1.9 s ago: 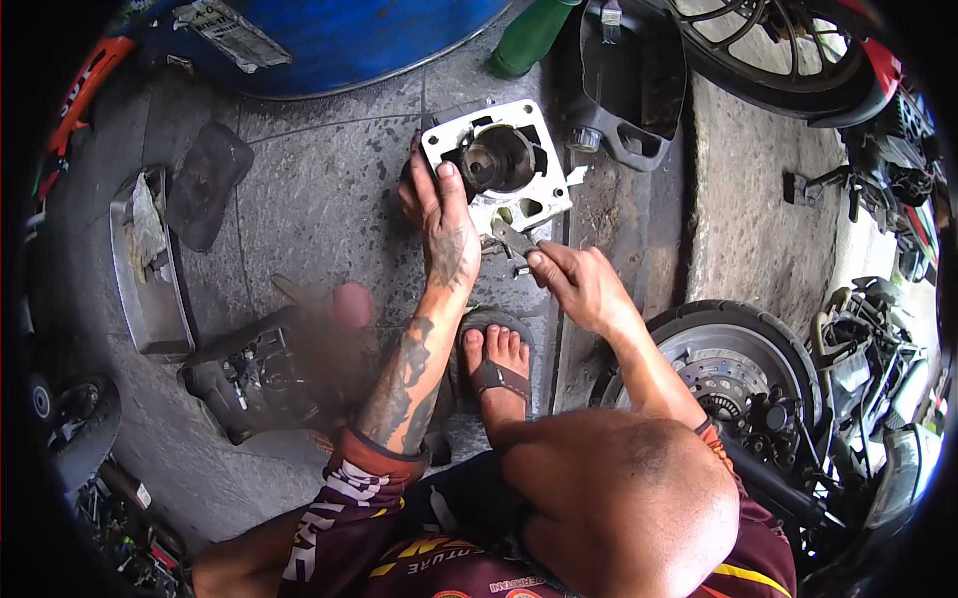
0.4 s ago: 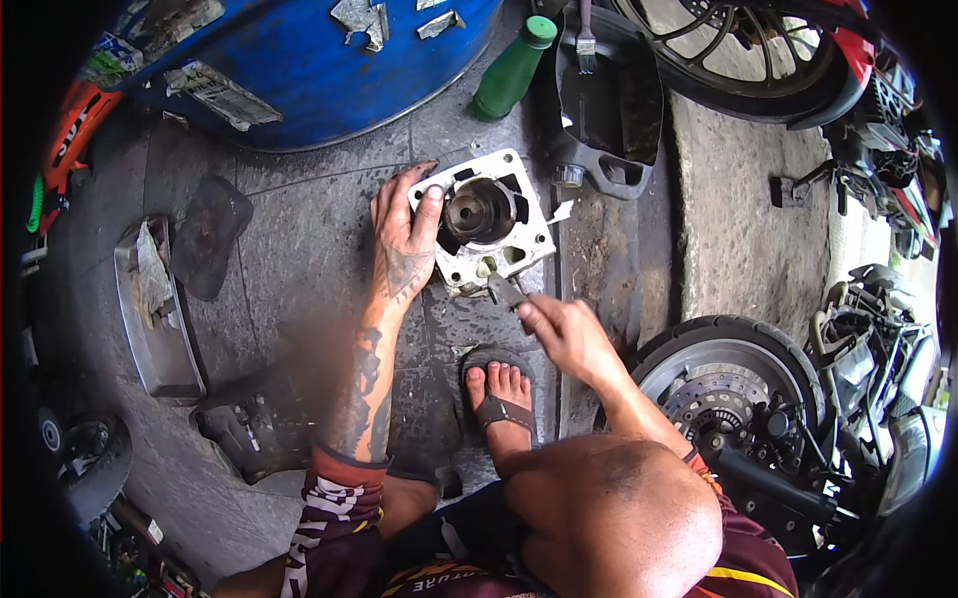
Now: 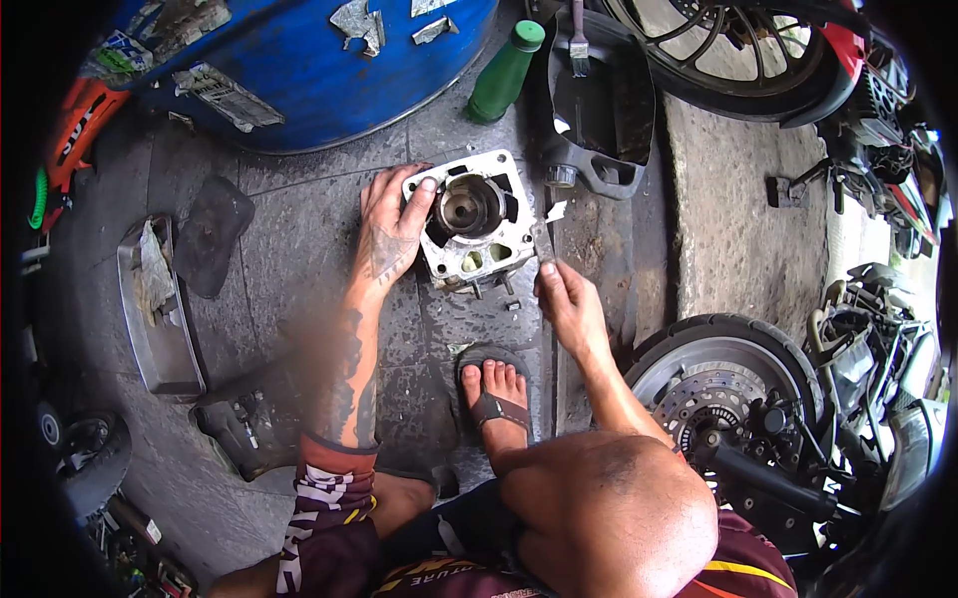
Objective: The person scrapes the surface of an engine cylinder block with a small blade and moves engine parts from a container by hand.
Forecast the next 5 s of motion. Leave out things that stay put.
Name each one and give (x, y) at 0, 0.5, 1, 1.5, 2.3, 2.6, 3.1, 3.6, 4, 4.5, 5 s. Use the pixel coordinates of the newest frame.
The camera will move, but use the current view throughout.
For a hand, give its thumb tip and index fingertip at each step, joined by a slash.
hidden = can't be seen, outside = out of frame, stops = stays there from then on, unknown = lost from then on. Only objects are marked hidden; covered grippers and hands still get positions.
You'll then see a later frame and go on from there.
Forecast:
silver engine cylinder block: (470, 217) (474, 214) (480, 211) (485, 211) (486, 211) stops
small metal scraper blade: (543, 244) (541, 167) (538, 208) (544, 218) (544, 225) (549, 230) (548, 234) (547, 233) (525, 258) (526, 260) (522, 276)
left hand: (430, 181)/(419, 166) (471, 191)/(400, 164) (476, 201)/(437, 141) (459, 202)/(453, 140) (465, 200)/(460, 141) (463, 202)/(462, 139) (462, 203)/(463, 140) (469, 201)/(467, 142) (465, 198)/(464, 139) (472, 200)/(467, 142) (476, 201)/(472, 142)
right hand: (546, 263)/(540, 291) (555, 181)/(559, 178) (548, 216)/(565, 216) (551, 220)/(566, 227) (545, 230)/(557, 243) (552, 234)/(563, 245) (545, 244)/(557, 258) (546, 238)/(555, 253) (534, 258)/(549, 270) (531, 265)/(544, 281) (525, 285)/(535, 301)

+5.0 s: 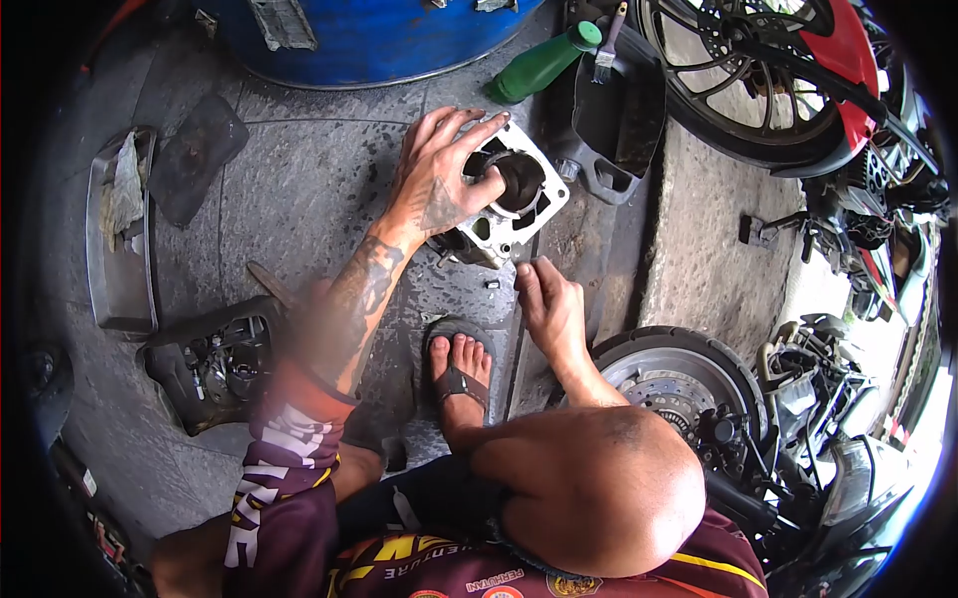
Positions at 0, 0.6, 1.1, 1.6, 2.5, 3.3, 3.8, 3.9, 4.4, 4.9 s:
small metal scraper blade: (519, 256) (506, 272) (545, 248) (576, 220) (532, 232) (565, 237) (543, 216) stops
left hand: (496, 174)/(505, 117) (493, 173)/(503, 116) (490, 171)/(515, 125) (495, 167)/(481, 130) (495, 163)/(513, 138) (495, 157)/(506, 129) stops
right hand: (522, 264)/(527, 282) (511, 281)/(517, 294) (553, 245)/(530, 257) (583, 226)/(586, 229) (535, 242)/(542, 254) (565, 248)/(566, 256) (551, 235)/(547, 252) (546, 239)/(541, 258) stops

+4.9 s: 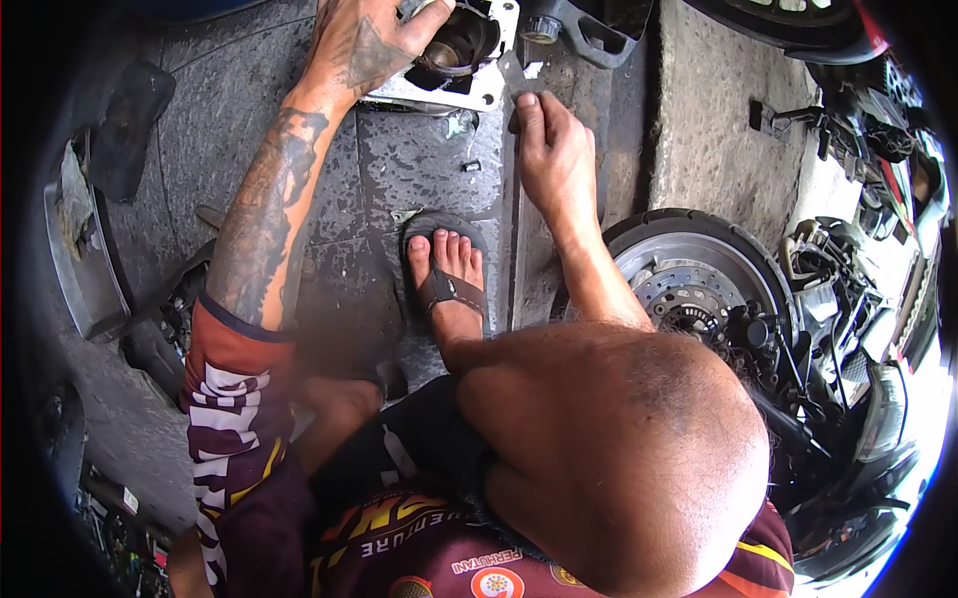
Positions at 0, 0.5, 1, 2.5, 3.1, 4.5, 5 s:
small metal scraper blade: (513, 75) (510, 82) (499, 87) (506, 60) (500, 62) (505, 57) (518, 6)
right hand: (520, 101)/(517, 125) (520, 100)/(519, 127) (515, 104)/(514, 130) (518, 81)/(515, 111) (515, 85)/(515, 110) (521, 77)/(521, 97) (533, 21)/(534, 38)

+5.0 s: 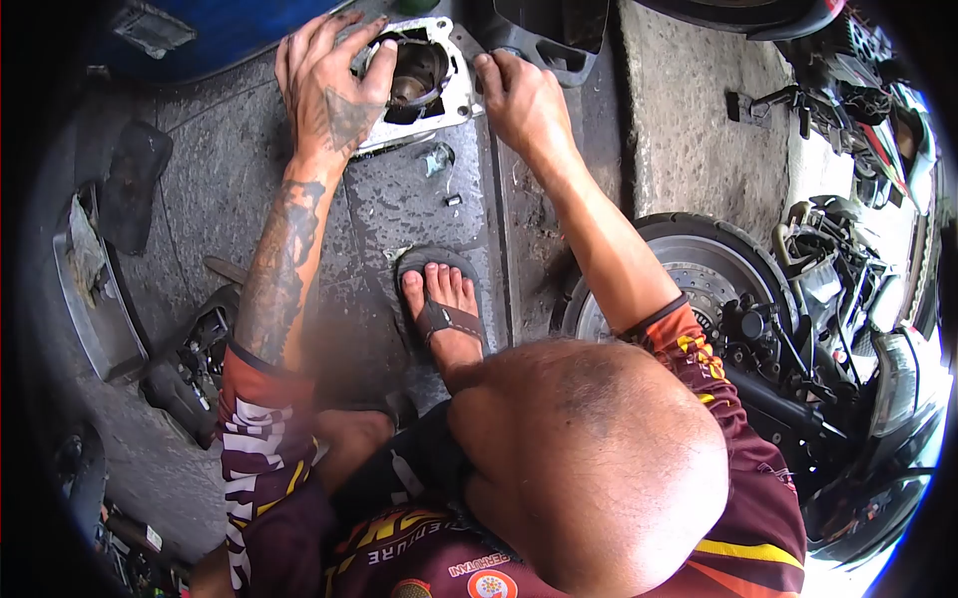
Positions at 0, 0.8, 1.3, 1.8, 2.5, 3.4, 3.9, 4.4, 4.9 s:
small metal scraper blade: (469, 45) (472, 77) (474, 64) (478, 90) (473, 86) (473, 27) (471, 36) (469, 45) (468, 54)
left hand: (390, 47)/(378, 16) (389, 47)/(380, 20) (394, 42)/(383, 17) (394, 43)/(385, 15) (394, 39)/(385, 14) (399, 42)/(396, 14) (410, 49)/(397, 28) (422, 62)/(419, 32) (407, 44)/(390, 12)
right hand: (484, 58)/(489, 72) (481, 91)/(486, 108) (491, 80)/(498, 96) (482, 106)/(492, 125) (486, 98)/(490, 115) (487, 38)/(489, 58) (492, 48)/(492, 54) (499, 67)/(508, 68) (479, 66)/(487, 79)

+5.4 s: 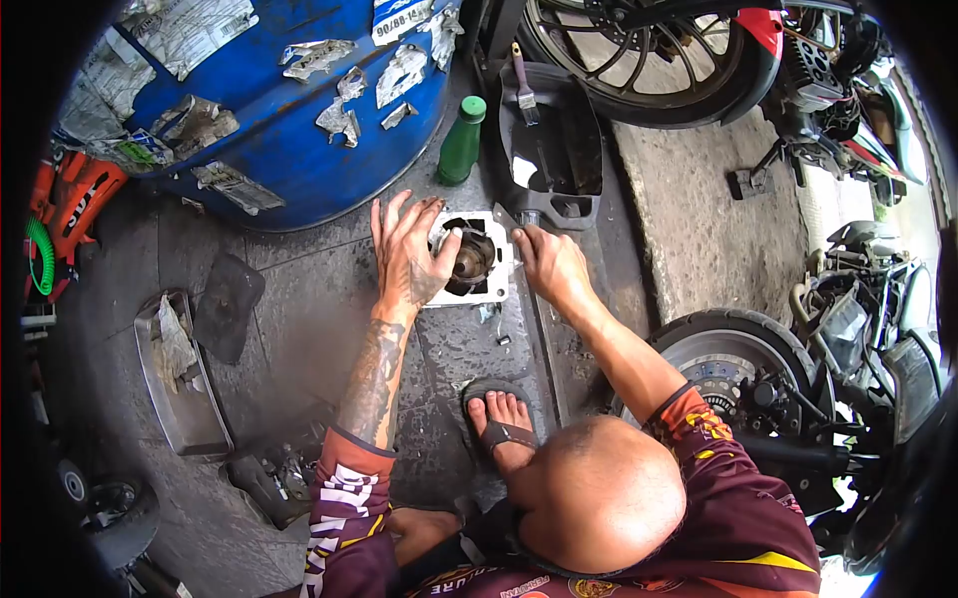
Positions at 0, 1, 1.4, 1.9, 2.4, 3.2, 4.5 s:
small metal scraper blade: (506, 220) (510, 252) (510, 229) (516, 234) (510, 263) (509, 257) (575, 287)
left hand: (456, 232)/(440, 203) (457, 231)/(441, 201) (456, 233)/(445, 202) (458, 231)/(450, 199) (466, 240)/(467, 207) stops
right hand: (515, 231)/(524, 242) (522, 257)/(531, 270) (520, 242)/(526, 256) (525, 242)/(533, 255) (526, 270)/(537, 282) (523, 272)/(532, 281) (572, 303)/(561, 305)

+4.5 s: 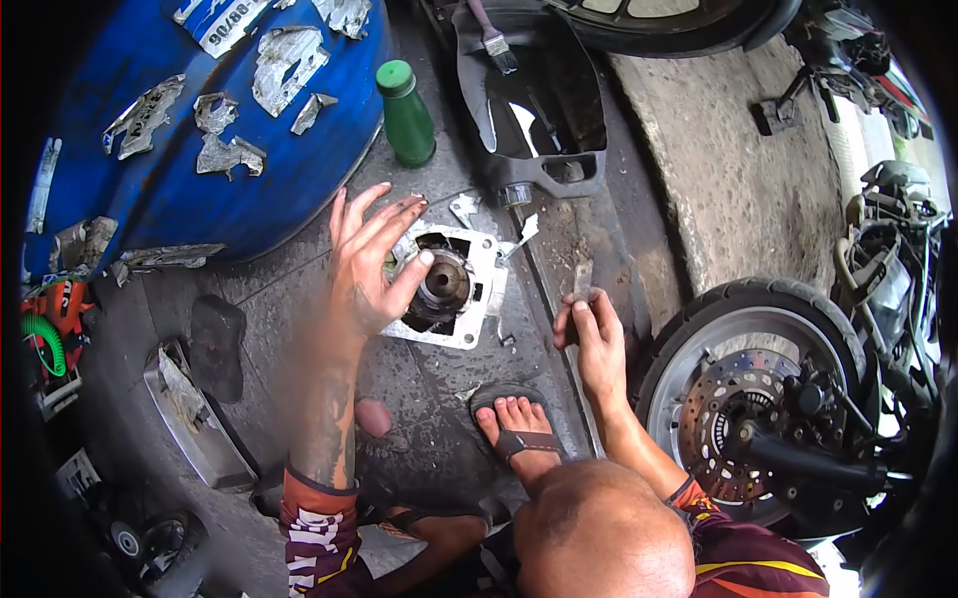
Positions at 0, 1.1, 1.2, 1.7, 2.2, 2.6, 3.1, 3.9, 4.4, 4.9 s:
small metal scraper blade: (582, 280) (486, 261) (485, 267) (484, 282) (484, 280) (485, 264) (483, 262) (482, 257) (486, 266) (486, 279)
left hand: (426, 258)/(422, 206) (409, 291)/(355, 244) stops
right hand: (579, 302)/(566, 303) (499, 266)/(521, 266) (499, 277)/(520, 277) (501, 286)/(521, 289) (499, 287)/(518, 288) (501, 269)/(521, 267) (499, 273)/(521, 275) (497, 266)/(514, 266) (501, 271)/(520, 273) (503, 286)/(520, 287)

